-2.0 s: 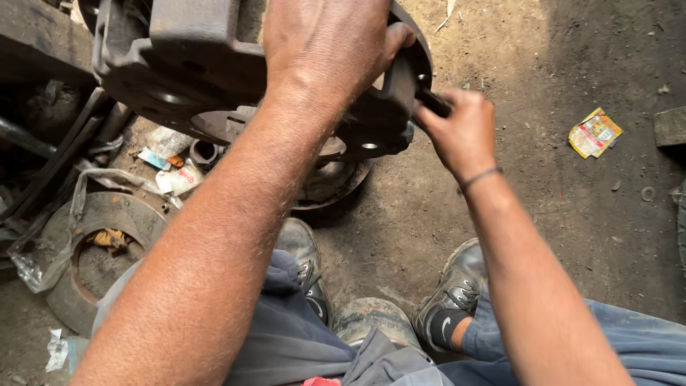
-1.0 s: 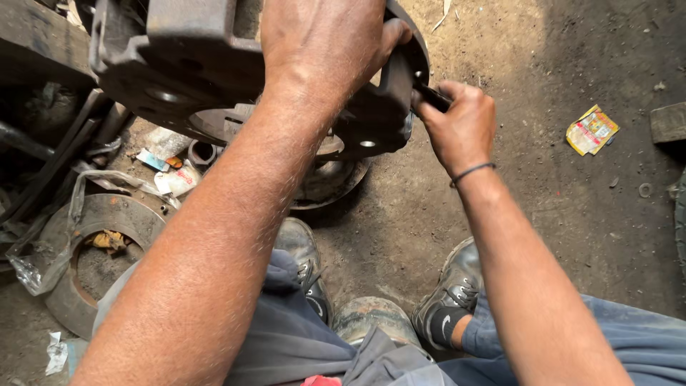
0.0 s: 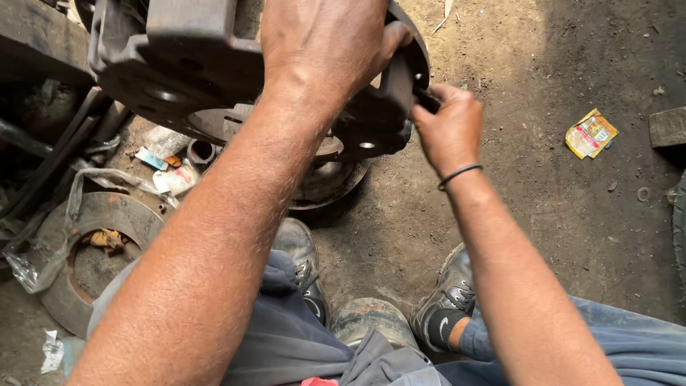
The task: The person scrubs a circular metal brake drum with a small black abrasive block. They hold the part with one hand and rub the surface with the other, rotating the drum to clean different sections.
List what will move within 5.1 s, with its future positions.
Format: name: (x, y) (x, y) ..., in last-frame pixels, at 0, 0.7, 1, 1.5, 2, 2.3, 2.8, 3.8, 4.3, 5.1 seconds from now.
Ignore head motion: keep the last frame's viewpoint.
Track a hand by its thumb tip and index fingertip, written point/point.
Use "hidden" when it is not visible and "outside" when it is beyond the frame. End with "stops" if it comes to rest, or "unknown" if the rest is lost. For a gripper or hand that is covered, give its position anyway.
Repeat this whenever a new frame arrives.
small black abrasive block: (428, 102) (432, 99) (467, 131) (445, 130) (434, 134) (431, 136) (437, 124) (436, 112) (435, 115) (435, 107)
left hand: (398, 29)/(369, 0) (402, 32)/outside (398, 28)/outside (398, 30)/outside (403, 34)/outside (403, 31)/outside (402, 34)/(367, 3) (403, 30)/(366, 4) (402, 29)/(371, 1) (397, 32)/(364, 11)
right hand: (411, 101)/(419, 94) (411, 108)/(420, 98) (441, 133)/(451, 124) (441, 128)/(443, 112) (452, 106)/(426, 123) (444, 111)/(426, 124) (415, 122)/(430, 127) (420, 112)/(425, 120) stops

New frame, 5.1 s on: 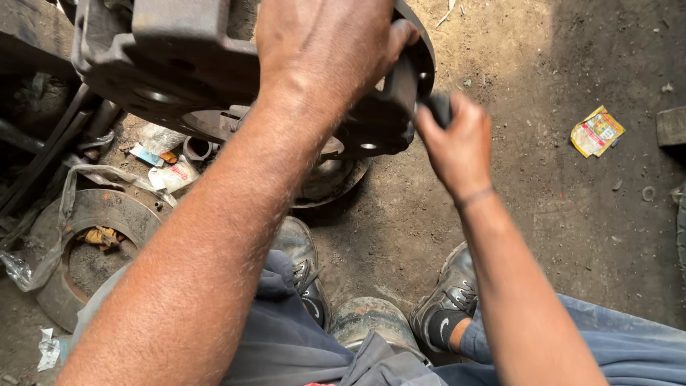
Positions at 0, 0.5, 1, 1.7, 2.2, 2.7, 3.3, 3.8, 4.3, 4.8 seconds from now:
small black abrasive block: (438, 109) (433, 125) (439, 107) (443, 108) (433, 133) (426, 115) (456, 130) (454, 126) (438, 114) (442, 112)
left hand: (401, 32)/(365, 8) (400, 27)/outside (399, 36)/outside (408, 36)/outside (402, 37)/outside (405, 32)/outside stops
right hand: (421, 115)/(426, 120) (415, 119)/(422, 118) (418, 112)/(424, 111) (421, 107)/(430, 110) (407, 134)/(412, 139) (406, 132)/(418, 129) (434, 141)/(453, 138) (448, 122)/(442, 119) (418, 113)/(425, 122) (424, 109)/(428, 119)

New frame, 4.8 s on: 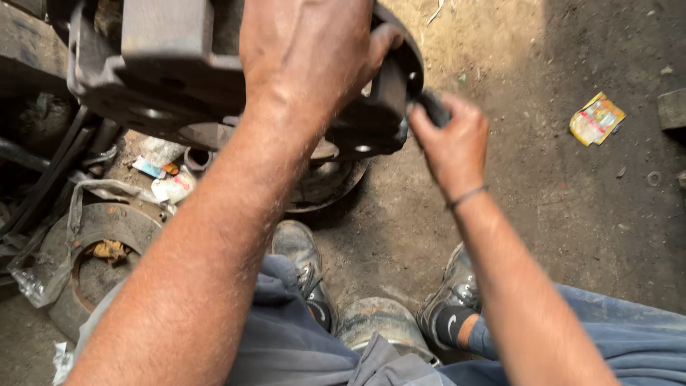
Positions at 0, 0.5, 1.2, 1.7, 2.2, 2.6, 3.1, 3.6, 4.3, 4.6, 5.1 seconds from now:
circular metal brake drum: (240, 77) (243, 80) (241, 82) (247, 78) (246, 76) (246, 75) (240, 78) (242, 81) (263, 60) (267, 65) (271, 62)
small black abrasive block: (433, 109) (431, 109) (427, 106) (433, 113) (429, 124) (434, 113) (430, 113) (430, 107) (428, 107) (427, 112) (454, 129)
right hand: (415, 108)/(421, 118) (414, 113)/(419, 123) (413, 108)/(416, 111) (413, 116)/(418, 113) (414, 115)/(419, 114) (413, 113)/(423, 120) (410, 113)/(417, 108) (407, 126)/(414, 114) (409, 115)/(422, 116) (411, 114)/(423, 118) (443, 119)/(448, 119)

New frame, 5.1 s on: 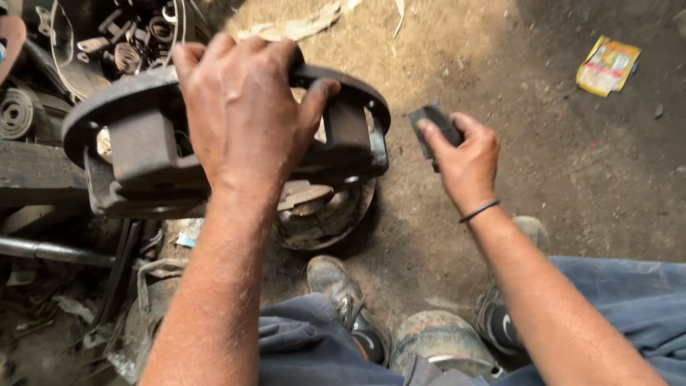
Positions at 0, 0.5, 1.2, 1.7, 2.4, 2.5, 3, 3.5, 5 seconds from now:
circular metal brake drum: (229, 139) (253, 120) (264, 112) (259, 111) (260, 113) (258, 112) (255, 116) (258, 109) (255, 109)
small black abrasive block: (435, 128) (414, 124) (407, 131) (400, 130) (388, 131) (404, 126) (386, 131) (402, 126) (399, 120)
left hand: (330, 88)/(282, 66) (334, 86)/(292, 65) (326, 88)/(292, 61) (331, 83)/(295, 61) (331, 84)/(299, 61) (332, 84)/(295, 65) stops
right hand: (419, 122)/(427, 119) (409, 124)/(406, 111) (399, 135)/(396, 125) (386, 134)/(386, 119) (381, 135)/(379, 123) (385, 134)/(383, 124) (376, 139)/(376, 126) (387, 133)/(388, 124) (385, 128)/(382, 113)

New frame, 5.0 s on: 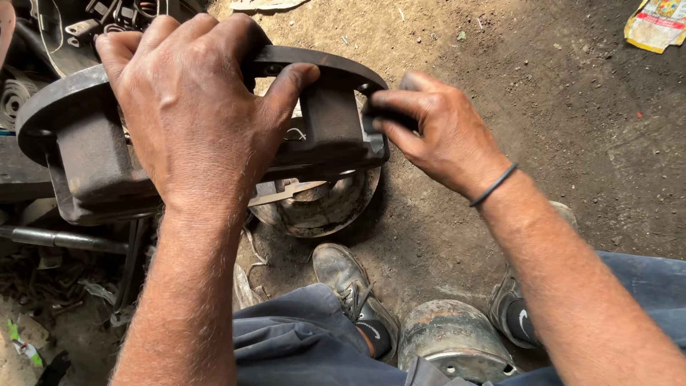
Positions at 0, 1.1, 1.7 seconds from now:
small black abrasive block: (394, 118) (385, 131) (419, 115)
left hand: (304, 79)/(246, 68) (297, 79)/(247, 51) (298, 83)/(246, 60)
right hand: (378, 129)/(374, 110) (381, 142)/(372, 124) (401, 123)/(399, 97)

